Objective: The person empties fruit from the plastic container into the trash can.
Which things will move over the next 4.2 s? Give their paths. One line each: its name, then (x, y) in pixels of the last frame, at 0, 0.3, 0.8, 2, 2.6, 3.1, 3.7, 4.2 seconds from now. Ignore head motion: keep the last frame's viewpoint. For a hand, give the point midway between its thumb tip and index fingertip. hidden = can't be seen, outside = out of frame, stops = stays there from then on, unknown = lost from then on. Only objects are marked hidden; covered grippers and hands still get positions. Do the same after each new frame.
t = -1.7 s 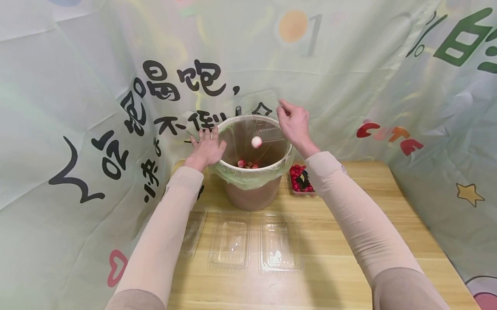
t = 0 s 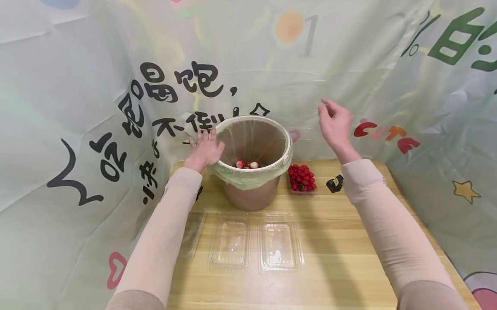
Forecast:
clear plastic container: (300, 102) (313, 112) (326, 128) (325, 169) (323, 188) (322, 204) (321, 221) (321, 227)
right hand: (327, 99) (340, 106) (347, 126) (347, 164) (344, 183) (344, 199) (342, 217) (343, 225)

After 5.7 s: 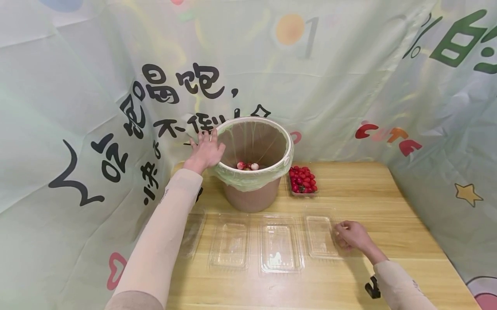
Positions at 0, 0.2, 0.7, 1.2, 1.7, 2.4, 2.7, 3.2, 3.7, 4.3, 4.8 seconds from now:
clear plastic container: (303, 182) (303, 182) (303, 182) (303, 182) (303, 182) (303, 182) (302, 181) (302, 181) (303, 182) (309, 175) (307, 157)
bunch of small red fruit: (303, 180) (303, 180) (303, 180) (303, 180) (303, 180) (303, 180) (302, 180) (302, 180) (302, 181) (308, 174) (307, 156)
right hand: (340, 232) (341, 228) (344, 201) (334, 184) (328, 183) (324, 182) (324, 184) (322, 185) (323, 188) (329, 183) (330, 163)

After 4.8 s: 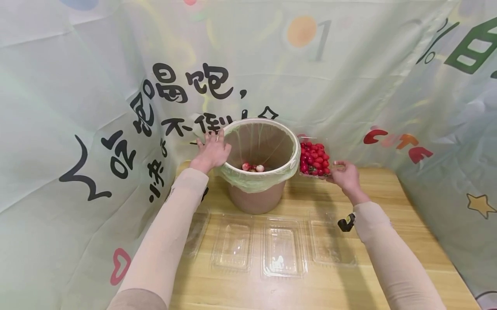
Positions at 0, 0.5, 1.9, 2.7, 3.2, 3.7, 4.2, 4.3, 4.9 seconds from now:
clear plastic container: (315, 160) (317, 140) (290, 111) (278, 115) (275, 116) (274, 116) (274, 115) stops
bunch of small red fruit: (314, 159) (315, 140) (289, 115) (277, 117) (275, 118) (274, 117) (274, 120) (275, 121) (275, 125)
right hand: (337, 168) (340, 149) (317, 121) (306, 119) (302, 118) stops

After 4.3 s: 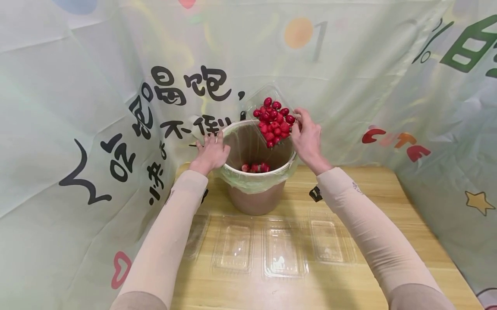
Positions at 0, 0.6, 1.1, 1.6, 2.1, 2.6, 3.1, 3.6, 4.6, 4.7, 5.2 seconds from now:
clear plastic container: (271, 115) (270, 112) (270, 112) (266, 111) (266, 109) (268, 112) (270, 111) (270, 110) (283, 103) (286, 102) (301, 99)
bunch of small red fruit: (273, 121) (273, 126) (273, 123) (269, 125) (269, 124) (270, 124) (257, 167) stops
right hand: (300, 116) (301, 114) (300, 114) (298, 124) (297, 127) (296, 123) (298, 122) (300, 122) (312, 120) (314, 120) (327, 122)

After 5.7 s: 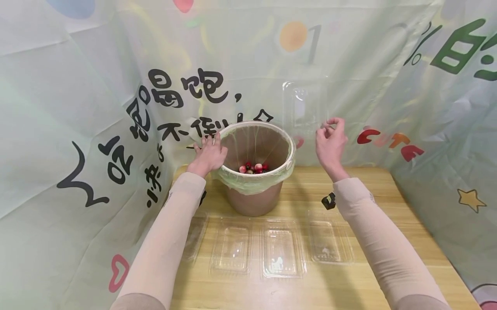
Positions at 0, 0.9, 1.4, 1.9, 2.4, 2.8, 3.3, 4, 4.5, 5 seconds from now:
clear plastic container: (305, 106) (321, 120) (318, 137) (316, 150) (314, 162) (312, 173) (309, 181) (308, 187) (309, 189) (309, 191)
right hand: (330, 127) (342, 138) (342, 150) (339, 162) (336, 174) (334, 181) (333, 187) (333, 192) (334, 195) (334, 196)

